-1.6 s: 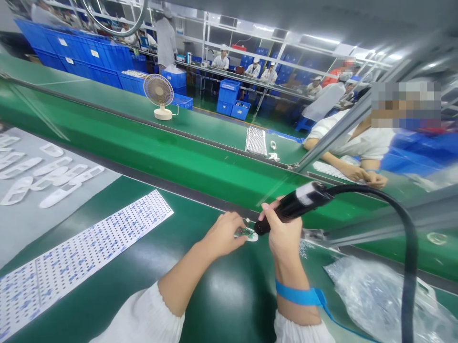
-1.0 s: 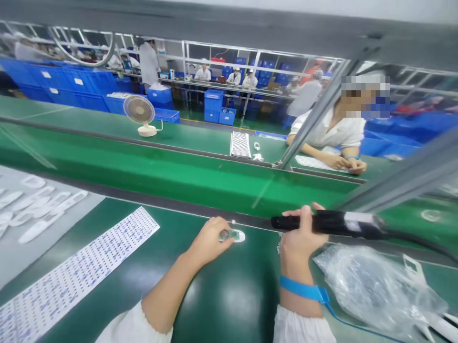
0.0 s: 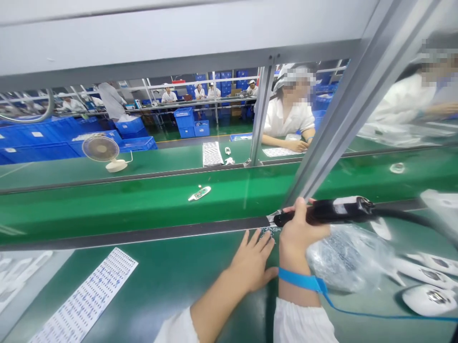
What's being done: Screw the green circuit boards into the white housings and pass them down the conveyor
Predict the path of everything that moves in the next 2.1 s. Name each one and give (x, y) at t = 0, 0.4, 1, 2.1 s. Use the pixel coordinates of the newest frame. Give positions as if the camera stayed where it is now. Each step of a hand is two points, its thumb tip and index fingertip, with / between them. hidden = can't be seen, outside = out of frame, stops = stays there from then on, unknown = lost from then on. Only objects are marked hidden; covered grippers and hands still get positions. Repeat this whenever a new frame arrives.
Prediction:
black electric screwdriver: (326, 212) (307, 205) (289, 203) (272, 204)
left hand: (281, 272)/(276, 240) (241, 257)/(240, 237) (230, 250)/(233, 254) (236, 254)/(234, 242)
right hand: (301, 196)/(307, 199) (283, 195)/(290, 199) (267, 196)/(275, 199) (261, 201)/(258, 196)

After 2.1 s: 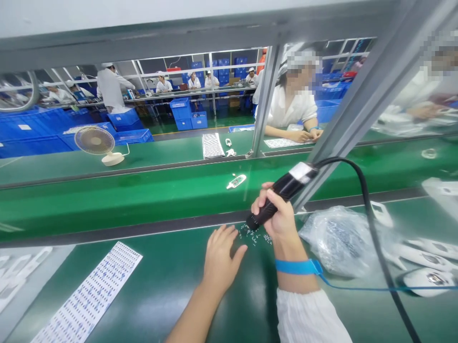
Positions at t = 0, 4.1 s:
black electric screwdriver: (281, 194) (244, 224)
left hand: (242, 245)/(239, 233) (244, 263)/(239, 269)
right hand: (270, 191)/(266, 186) (228, 216)/(229, 223)

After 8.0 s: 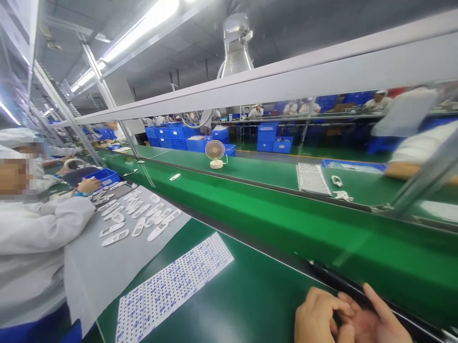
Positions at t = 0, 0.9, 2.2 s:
right hand: (349, 288)/(348, 287) (360, 280)/(348, 295) (361, 278)/(348, 295)

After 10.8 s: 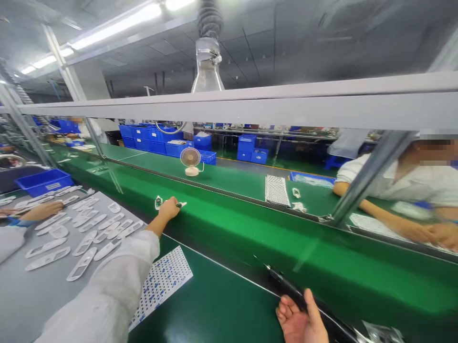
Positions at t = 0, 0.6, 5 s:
black electric screwdriver: (311, 307) (413, 334) hidden
white housing with green circuit board: (180, 205) (270, 322) (291, 261)
white housing with green circuit board: (158, 203) (158, 203) (241, 260)
left hand: (184, 205)/(181, 202) (268, 297)/(266, 296) (245, 246)/(237, 231)
right hand: (302, 288)/(294, 298) (349, 298)/(383, 303) unknown

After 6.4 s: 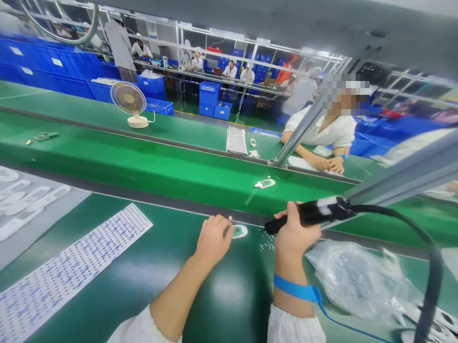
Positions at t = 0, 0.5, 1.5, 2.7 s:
black electric screwdriver: (309, 214) (301, 211) (286, 209) (277, 207)
left hand: (231, 226)/(232, 230) (241, 237)/(245, 229) (237, 237)/(236, 231) (237, 240)/(236, 233)
right hand: (290, 201)/(296, 204) (283, 200)/(288, 200) (259, 204)/(268, 202) (257, 201)/(264, 201)

